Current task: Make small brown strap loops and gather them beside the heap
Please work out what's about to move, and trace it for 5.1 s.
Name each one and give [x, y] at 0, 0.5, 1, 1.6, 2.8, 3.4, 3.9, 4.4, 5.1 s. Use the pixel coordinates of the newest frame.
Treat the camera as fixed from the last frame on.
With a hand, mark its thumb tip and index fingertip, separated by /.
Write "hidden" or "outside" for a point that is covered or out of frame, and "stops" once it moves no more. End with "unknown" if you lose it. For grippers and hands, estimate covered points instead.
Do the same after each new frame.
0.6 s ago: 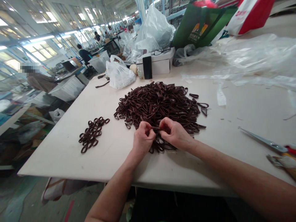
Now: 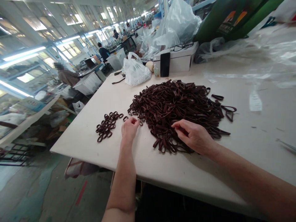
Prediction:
red and yellow scissors: [289, 147] [289, 147] [289, 147] [289, 147] [289, 147] outside outside outside outside
brown strap loop: hidden hidden [173, 129] [174, 131] [158, 122] [214, 178] outside outside outside
left hand: [138, 121]/[137, 123] [146, 120]/[145, 121] [171, 134]/[167, 134] [176, 137]/[169, 137] [159, 128]/[155, 127] [215, 186]/[204, 181] outside outside outside
right hand: [177, 130]/[172, 129] [179, 128]/[173, 123] [178, 129]/[172, 124] [177, 127]/[170, 125] [265, 137]/[252, 131] outside outside outside outside

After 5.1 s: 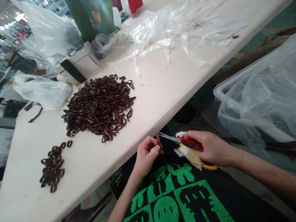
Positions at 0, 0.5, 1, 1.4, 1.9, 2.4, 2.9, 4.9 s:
red and yellow scissors: [190, 147] [189, 146] [185, 144] [185, 144] [185, 144] [184, 144] [184, 144] hidden
right hand: [184, 152]/[184, 145] [184, 151]/[185, 145] [183, 149]/[178, 138] [183, 150]/[178, 138] [183, 150]/[179, 140] [183, 148]/[183, 141] [183, 148]/[183, 140] unknown

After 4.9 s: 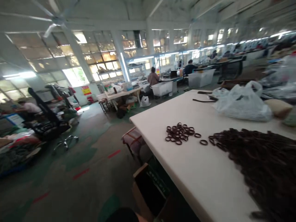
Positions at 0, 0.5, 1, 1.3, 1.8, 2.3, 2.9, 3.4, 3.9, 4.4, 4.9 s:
brown strap loop: hidden hidden outside outside outside [194, 158] hidden hidden hidden hidden hidden

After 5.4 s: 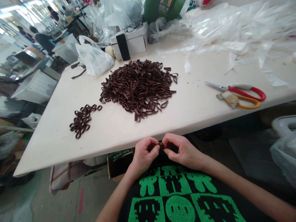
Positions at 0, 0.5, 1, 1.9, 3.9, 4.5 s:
brown strap loop: [161, 146] [161, 145] [159, 143] [109, 115] stops
brown strap loop: hidden hidden hidden [137, 117] [149, 149] [150, 141]
left hand: [158, 146]/[157, 148] [157, 146]/[157, 145] [153, 144]/[154, 142] [127, 119]/[124, 119] [157, 147]/[158, 144] [151, 142]/[151, 142]
right hand: [167, 150]/[167, 151] [163, 149]/[165, 148] [164, 141]/[160, 141] [166, 144]/[164, 144] [160, 146]/[158, 148] [161, 138]/[156, 137]

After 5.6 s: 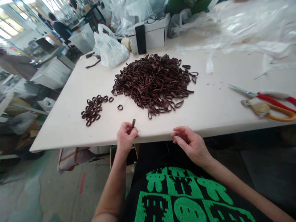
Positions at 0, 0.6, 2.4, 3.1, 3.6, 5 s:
red and yellow scissors: [263, 101] [263, 101] [263, 130] [205, 157] [205, 155] [238, 115]
brown strap loop: [134, 124] [114, 108] stops
brown strap loop: hidden hidden [159, 116] [171, 121] [174, 124] [164, 121]
left hand: [136, 129]/[131, 128] [149, 118]/[149, 118] [155, 124]/[155, 122] [164, 128]/[168, 128] [167, 130]/[171, 130] [165, 128]/[162, 130]
right hand: [175, 137]/[173, 132] [179, 141]/[175, 139] [230, 137]/[235, 115] [206, 155]/[180, 153] [205, 146]/[181, 153] [232, 119]/[239, 106]

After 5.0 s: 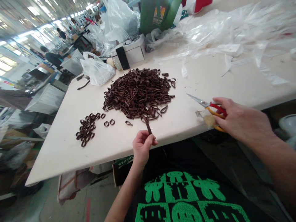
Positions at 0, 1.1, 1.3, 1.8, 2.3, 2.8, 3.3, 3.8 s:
red and yellow scissors: [213, 111] [212, 103] stops
brown strap loop: [149, 129] [165, 147] [162, 149] [162, 149] [145, 137] [108, 128] stops
brown strap loop: [129, 123] [129, 123] [129, 123] [129, 123] [129, 123] [129, 123] [143, 132] [162, 143]
left hand: [152, 135]/[151, 137] [167, 150]/[163, 150] [161, 148]/[160, 148] [162, 150]/[163, 149] [141, 139]/[140, 138] [123, 126]/[124, 125] [142, 130]/[142, 135] [163, 144]/[161, 148]
right hand: [210, 116]/[213, 103] [170, 143]/[167, 144] [168, 150]/[169, 153] [167, 149]/[168, 152] [167, 141]/[164, 139] [172, 143]/[169, 143] [170, 139]/[165, 136] [165, 141]/[160, 140]

